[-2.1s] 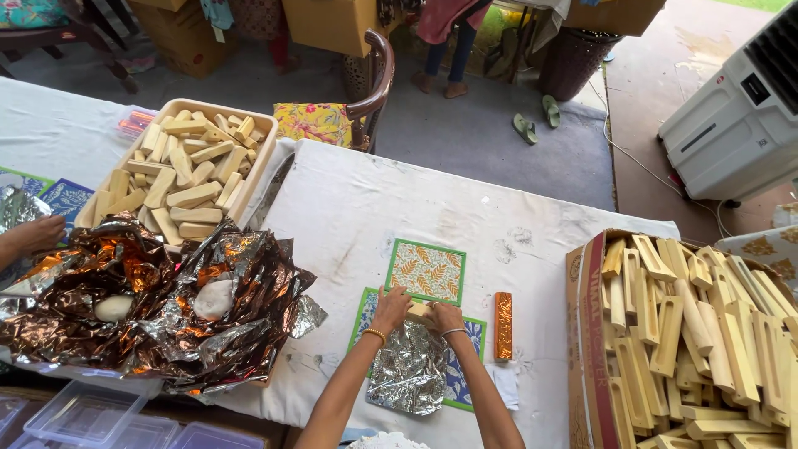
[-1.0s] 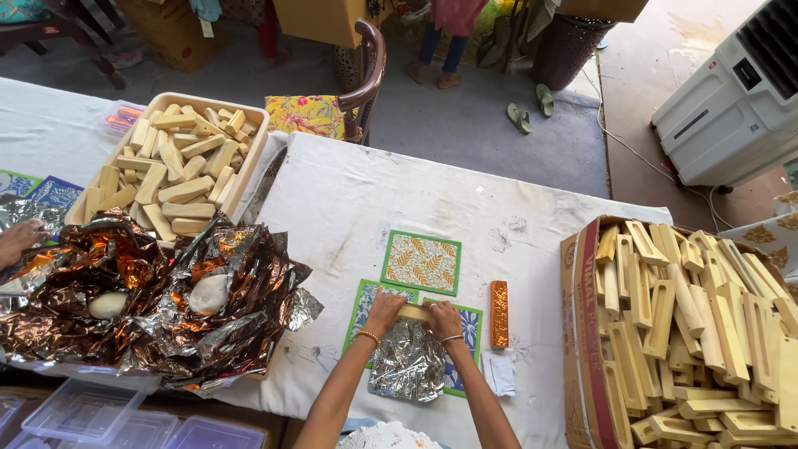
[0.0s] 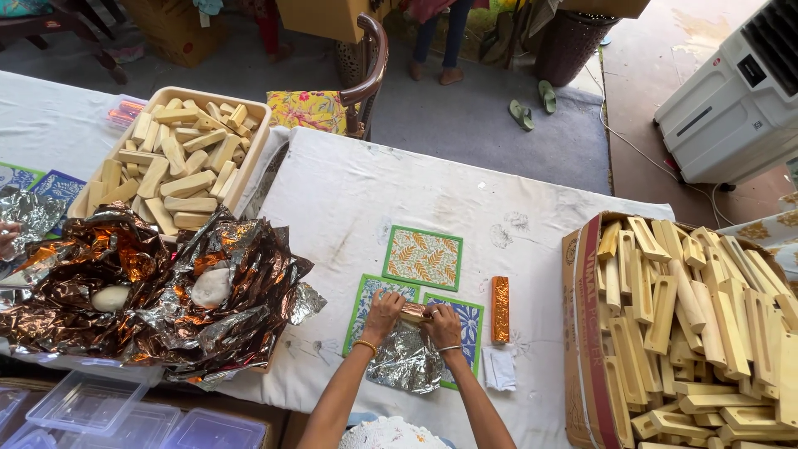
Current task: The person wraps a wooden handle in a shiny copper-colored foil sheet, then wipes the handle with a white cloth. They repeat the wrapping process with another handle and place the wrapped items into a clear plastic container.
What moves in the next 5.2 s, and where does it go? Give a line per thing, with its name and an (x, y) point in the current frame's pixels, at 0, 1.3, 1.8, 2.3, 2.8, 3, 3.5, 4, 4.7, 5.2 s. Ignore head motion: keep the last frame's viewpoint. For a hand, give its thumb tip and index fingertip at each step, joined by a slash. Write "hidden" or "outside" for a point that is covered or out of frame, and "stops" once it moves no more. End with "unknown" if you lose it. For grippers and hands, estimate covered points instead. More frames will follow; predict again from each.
left hand: (396, 306)/(402, 301) (402, 318)/(404, 303) (394, 318)/(401, 308) (397, 321)/(398, 290) (408, 322)/(402, 301) (409, 322)/(403, 302) (406, 326)/(401, 307) (399, 322)/(402, 308) (414, 320)/(406, 307) (405, 333)/(405, 315)

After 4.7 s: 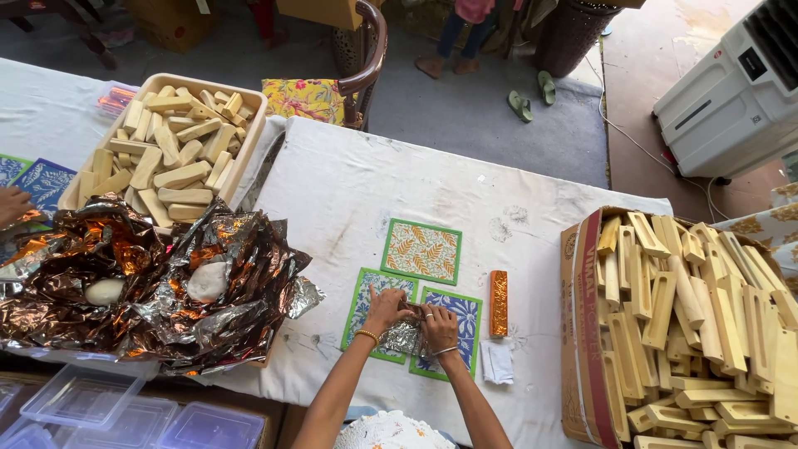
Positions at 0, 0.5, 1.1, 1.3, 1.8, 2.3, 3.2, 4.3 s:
wooden handle: (414, 311) (412, 319) (414, 313) (414, 312) (413, 316) (412, 318) (412, 322) (471, 285)
copper and silver foil sheet: (404, 333) (404, 334) (409, 326) (409, 324) (411, 324) (411, 323) (412, 322) (471, 285)
left hand: (413, 314)/(404, 300) (404, 326)/(404, 308) (402, 314)/(407, 299) (400, 310)/(404, 303) (404, 321)/(404, 306) (399, 314)/(404, 306) (404, 323)/(406, 302) (400, 328)/(384, 296)
right hand: (422, 320)/(423, 303) (415, 328)/(419, 316) (416, 321)/(420, 301) (413, 322)/(418, 305) (414, 328)/(418, 312) (417, 322)/(419, 307) (414, 330)/(418, 318) (462, 306)/(470, 292)

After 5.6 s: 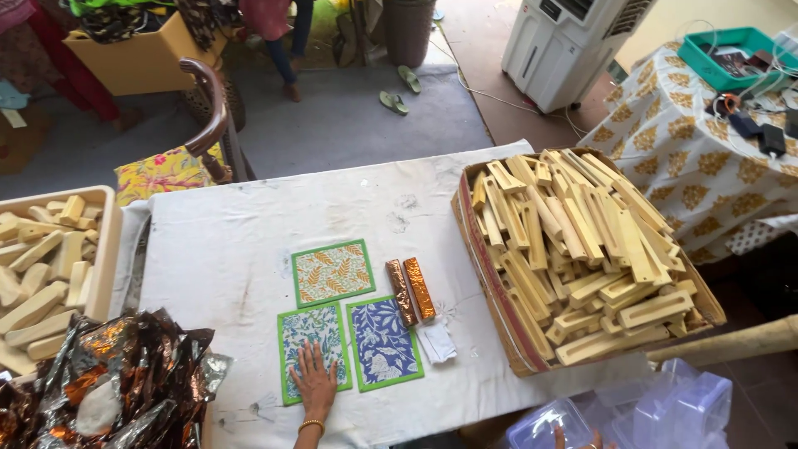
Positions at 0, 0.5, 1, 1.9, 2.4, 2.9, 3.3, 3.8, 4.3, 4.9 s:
clear plastic container: hidden hidden hidden (364, 307) (358, 318) (350, 324) (346, 327) (348, 329) stops
clear plastic lid: hidden hidden hidden (359, 302) (355, 315) (347, 322) (344, 325) (345, 326) (349, 307) (355, 286)
left hand: (336, 359)/(316, 339) (337, 359)/(317, 339) (336, 360)/(316, 340) (338, 358)/(321, 337) (342, 355)/(312, 330) (332, 351)/(318, 326) (331, 357)/(315, 328) (333, 355)/(315, 329) (331, 343)/(310, 324) (336, 347)/(315, 324)

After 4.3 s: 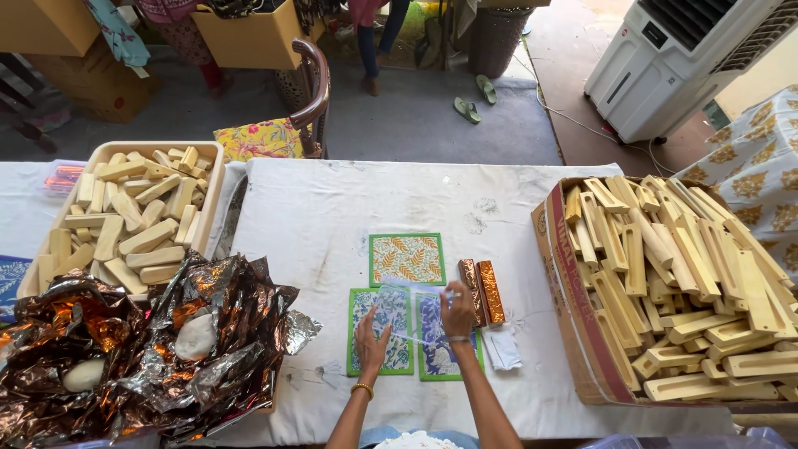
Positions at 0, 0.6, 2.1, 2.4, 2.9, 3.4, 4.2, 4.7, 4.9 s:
wooden handle: (471, 291) (471, 291) (433, 301) (415, 319) (412, 311) (405, 311) (407, 299) (414, 300) (414, 300)
copper and silver foil sheet: (471, 291) (471, 291) (433, 301) (415, 319) (412, 311) (405, 311) (407, 299) (414, 300) (414, 300)
clear plastic lid: (418, 294) (420, 276) (412, 263) stops
left hand: (390, 326)/(374, 304) (395, 331)/(378, 305) (397, 330)/(379, 307) (396, 330)/(380, 307) (395, 332)/(381, 308) (393, 331)/(380, 308) (392, 332)/(384, 327) stops
right hand: (439, 293)/(445, 288) (426, 300)/(442, 280) (452, 323)/(454, 309) (439, 332)/(438, 316) (439, 317)/(433, 303) (421, 325)/(420, 303) (427, 305)/(421, 290) (463, 291)/(483, 274) (488, 308)/(512, 295)

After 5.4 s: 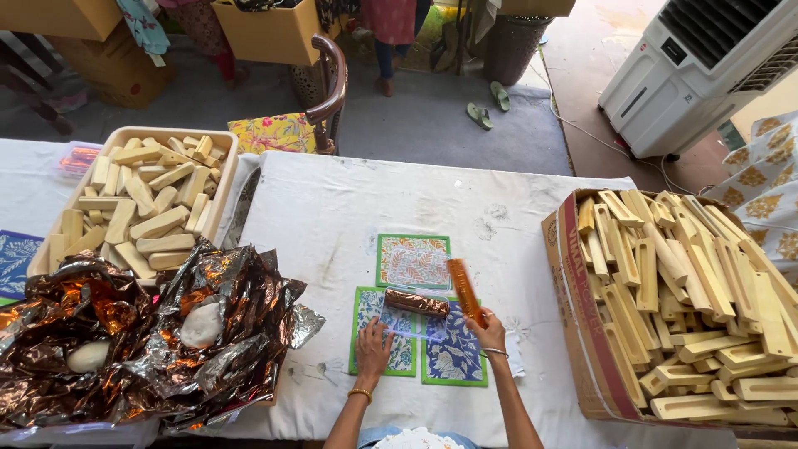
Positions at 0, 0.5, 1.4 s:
orange foil-wrapped handle: (466, 294) (411, 317) (410, 318)
left hand: (393, 332)/(385, 327) (394, 332)/(374, 310) (392, 331)/(376, 308)
right hand: (469, 315)/(479, 307) (430, 332)/(430, 314) (432, 298)/(454, 283)

